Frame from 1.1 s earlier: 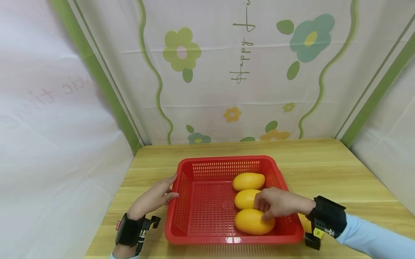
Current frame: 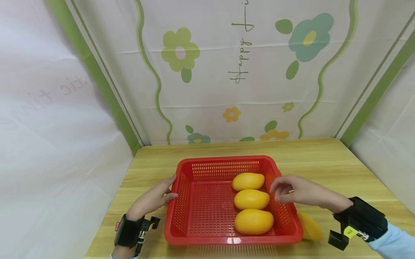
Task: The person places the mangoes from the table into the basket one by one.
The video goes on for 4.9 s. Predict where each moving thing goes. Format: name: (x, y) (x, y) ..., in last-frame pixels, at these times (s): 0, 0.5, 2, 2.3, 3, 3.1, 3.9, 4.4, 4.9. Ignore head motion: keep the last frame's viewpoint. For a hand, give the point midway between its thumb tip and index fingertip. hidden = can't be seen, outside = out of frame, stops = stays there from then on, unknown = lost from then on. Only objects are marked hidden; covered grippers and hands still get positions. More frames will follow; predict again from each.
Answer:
yellow mango: (310, 227) (310, 227) hidden (312, 229) (310, 217) (311, 215) (310, 203) (309, 197) (306, 193)
right hand: (274, 200) (284, 198) unknown

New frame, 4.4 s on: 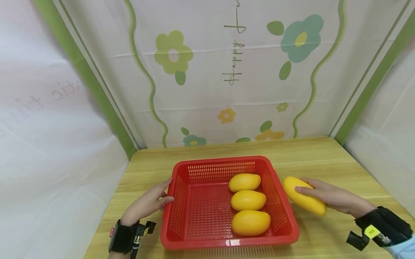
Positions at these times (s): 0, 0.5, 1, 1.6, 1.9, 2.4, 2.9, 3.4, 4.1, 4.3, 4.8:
yellow mango: (304, 196) (301, 192) (294, 189) (287, 184) (283, 184) (276, 182) (267, 182) (260, 182) (251, 180) (249, 179) (241, 178)
right hand: (299, 187) (294, 183) (287, 180) (281, 176) (276, 176) (270, 176) (260, 177) (251, 178) (243, 177) (240, 176) (234, 174)

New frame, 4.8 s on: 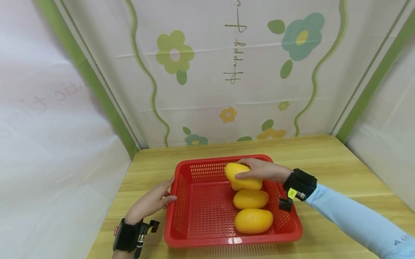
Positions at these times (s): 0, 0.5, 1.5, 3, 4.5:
yellow mango: (243, 176) (236, 176) (223, 176) (218, 184) (218, 185)
right hand: (236, 173) (229, 175) (217, 175) (213, 185) (244, 160)

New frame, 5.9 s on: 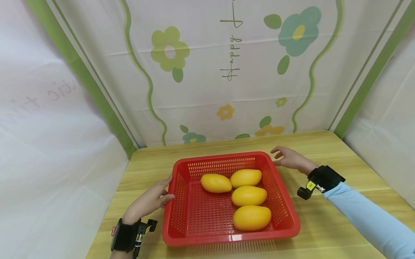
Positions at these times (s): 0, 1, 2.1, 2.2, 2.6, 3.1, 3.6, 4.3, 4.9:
yellow mango: hidden hidden (283, 170) (284, 170) (286, 169) (288, 168) (290, 165) (288, 164) (283, 165)
right hand: (273, 160) (273, 170) (279, 166) (280, 166) (282, 165) (286, 162) (289, 157) (282, 160) (278, 161)

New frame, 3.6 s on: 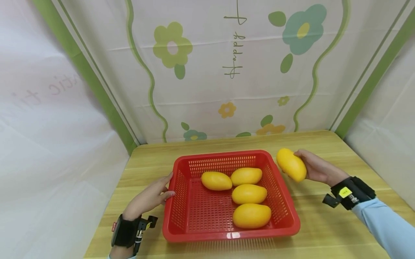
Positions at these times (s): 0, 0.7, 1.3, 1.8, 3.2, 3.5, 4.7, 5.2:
yellow mango: (291, 165) (289, 164) (285, 164) (279, 166) (255, 173) (250, 174) (232, 178) (226, 182)
right hand: (290, 157) (283, 159) (279, 160) (274, 161) (249, 168) (245, 169) (227, 174) (221, 178)

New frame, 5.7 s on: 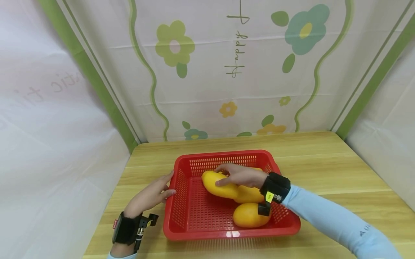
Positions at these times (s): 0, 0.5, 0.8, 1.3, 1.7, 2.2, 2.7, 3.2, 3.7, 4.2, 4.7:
yellow mango: (220, 185) (216, 190) (215, 192) (217, 197) (217, 199) (217, 217) stops
right hand: (215, 180) (211, 186) (210, 190) (210, 197) (212, 198) (217, 187) (224, 175) (231, 164) (241, 149) (254, 144) (260, 149)

